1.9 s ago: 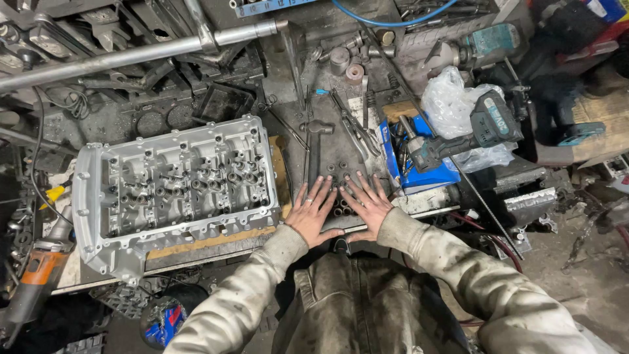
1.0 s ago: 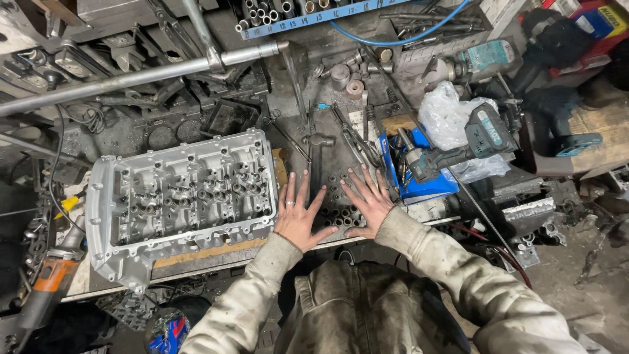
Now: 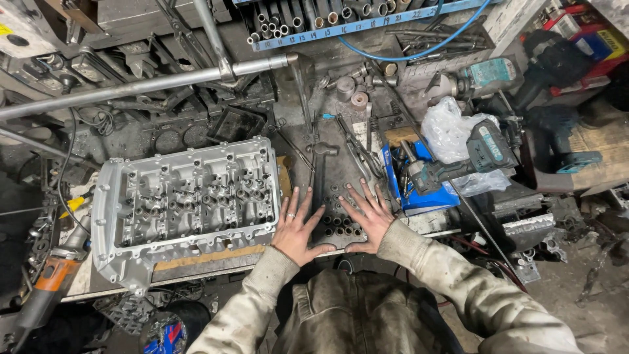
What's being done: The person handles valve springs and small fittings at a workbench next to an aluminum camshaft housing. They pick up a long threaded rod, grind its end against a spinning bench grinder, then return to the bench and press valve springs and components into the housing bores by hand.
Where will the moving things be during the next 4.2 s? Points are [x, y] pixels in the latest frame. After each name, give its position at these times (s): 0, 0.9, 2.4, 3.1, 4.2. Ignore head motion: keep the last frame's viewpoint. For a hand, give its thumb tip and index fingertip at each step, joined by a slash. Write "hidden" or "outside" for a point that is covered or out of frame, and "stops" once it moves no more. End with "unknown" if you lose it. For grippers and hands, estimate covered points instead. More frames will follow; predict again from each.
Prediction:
long thin metal rod: [446, 176] [446, 176] [446, 176] [456, 191] [471, 194]
cordless impact wrench: [465, 164] [465, 164] [465, 164] [465, 164] [426, 172]
left hand: [334, 250]/[322, 207] [335, 245]/[329, 208] [335, 238]/[335, 218] [345, 228]/[342, 215] [446, 194]/[436, 143]
right hand: [347, 253]/[340, 198] [353, 245]/[347, 202] [348, 239]/[342, 213] [468, 211]/[472, 200] [498, 240]/[506, 235]

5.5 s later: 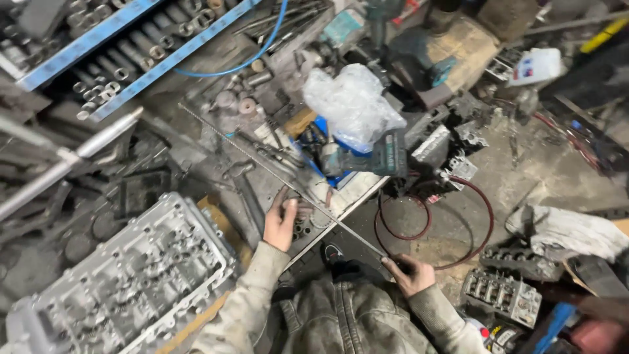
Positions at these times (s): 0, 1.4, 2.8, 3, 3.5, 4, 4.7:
long thin metal rod: [319, 208] [344, 219] [318, 217] [339, 218] [351, 231] [338, 230] [346, 227]
left hand: [293, 203]/[291, 188] [289, 222]/[285, 210] [265, 210]/[233, 203] [274, 245]/[273, 228] [251, 228]/[247, 216] [261, 222]/[238, 211] [267, 231]/[266, 221]
right hand: [388, 261]/[393, 259] [361, 231]/[348, 217] [353, 234]/[332, 219] [364, 231]/[347, 217] [383, 244]/[362, 230] [369, 243]/[346, 229] [374, 240]/[353, 224]

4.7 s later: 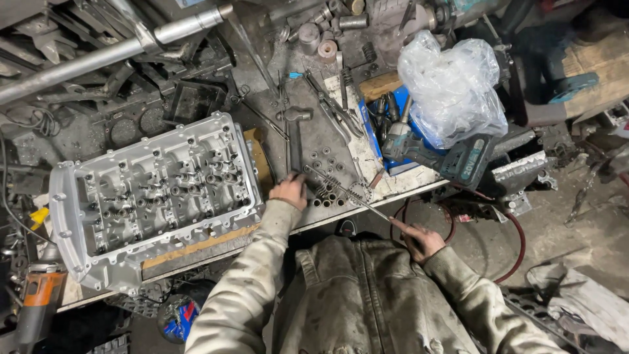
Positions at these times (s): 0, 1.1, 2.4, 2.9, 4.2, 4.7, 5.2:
long thin metal rod: [383, 216] [377, 217] [375, 222] [394, 230] [390, 225] [401, 230] [395, 220]
bunch of steel valve springs: [334, 185] [337, 192] [339, 200] [359, 203] [365, 205] [382, 218] [365, 203]
left hand: [305, 189]/[306, 178] [291, 163]/[285, 154] [288, 174]/[285, 164] [317, 193]/[301, 162] [312, 159]/[314, 154] [329, 208]/[322, 193] [274, 155]/[272, 145]
right hand: [407, 241]/[393, 218] [409, 245]/[393, 221] [410, 252]/[397, 230] [411, 247]/[414, 221] [413, 235]/[412, 237] [423, 235]/[420, 241] [407, 221]/[415, 223]

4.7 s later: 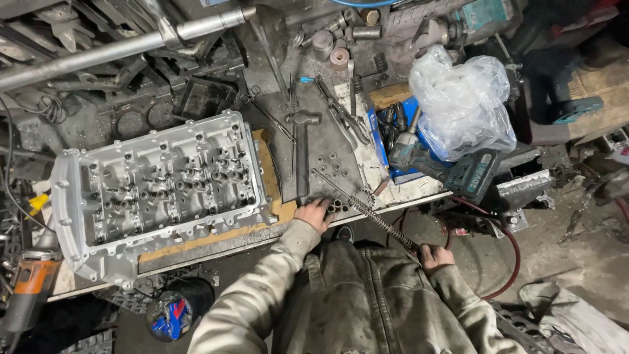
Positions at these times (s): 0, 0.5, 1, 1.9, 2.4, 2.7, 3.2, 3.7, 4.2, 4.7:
long thin metal rod: [403, 239] [399, 228] [399, 225] [398, 221] [401, 222] [402, 222] [396, 217] [402, 214] [381, 213] [383, 215]
bunch of steel valve springs: [385, 225] [371, 209] [380, 212] [372, 204] [376, 205] [377, 207] [379, 204] [389, 197] [368, 202] [368, 204]
left hand: [334, 212]/[328, 198] [285, 156]/[284, 146] [280, 152]/[283, 141] [326, 203]/[320, 187] [278, 166]/[271, 155] [259, 152]/[254, 140] [318, 179]/[300, 164] [340, 204]/[331, 193] [259, 132]/[262, 120] [269, 134]/[273, 122]
right hand: [424, 245]/[421, 251] [411, 230]/[418, 233] [420, 233]/[427, 236] [419, 221]/[424, 232] [424, 224]/[431, 237] [426, 225]/[432, 236] [429, 224]/[427, 238] [423, 230]/[427, 220] [407, 233]/[417, 229] [407, 234]/[419, 230]

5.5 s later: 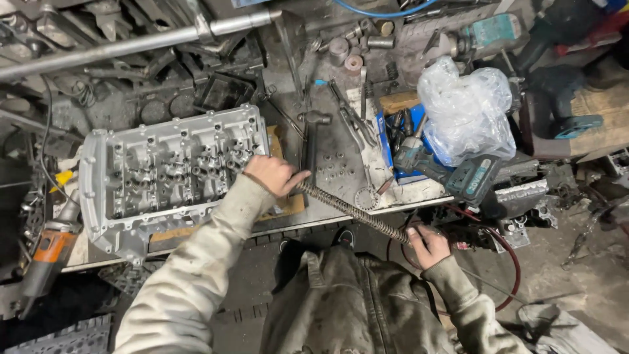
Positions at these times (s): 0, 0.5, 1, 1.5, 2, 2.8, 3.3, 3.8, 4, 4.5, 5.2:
long thin metal rod: [374, 222] [242, 278] outside outside outside outside outside outside outside outside outside
bunch of steel valve springs: [354, 212] [221, 286] outside outside outside outside outside outside outside outside outside
left hand: [307, 180]/[283, 189] [110, 316]/[108, 330] outside outside outside outside outside outside outside outside outside
right hand: [411, 231]/[413, 238] [310, 258]/[298, 239] outside/[116, 347] outside outside outside outside outside outside outside outside

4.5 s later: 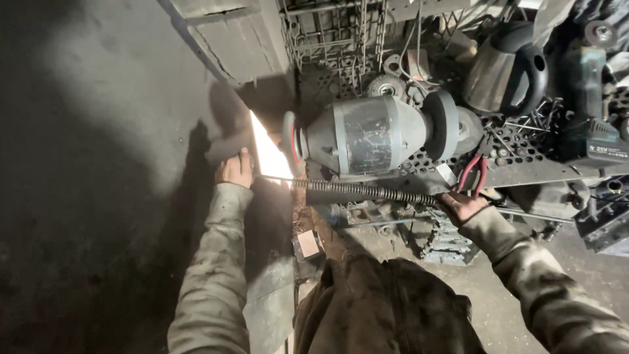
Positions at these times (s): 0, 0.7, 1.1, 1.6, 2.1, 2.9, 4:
long thin metal rod: [364, 191] [364, 190] [364, 189] [365, 188] [355, 186] [350, 197] [344, 189]
bunch of steel valve springs: [364, 191] [362, 190] [364, 189] [365, 188] [355, 186] [348, 197] [349, 189]
left hand: [245, 152]/[248, 166] [249, 154]/[241, 168] [246, 145]/[247, 161] [247, 143]/[248, 158] [232, 140]/[240, 156] [244, 148]/[236, 164] [231, 157]/[220, 176]
right hand: [449, 210]/[441, 198] [441, 205]/[439, 193] [436, 202]/[433, 192] [447, 205]/[437, 193] [430, 203]/[419, 191] [423, 208]/[411, 201] [394, 207]/[398, 208]

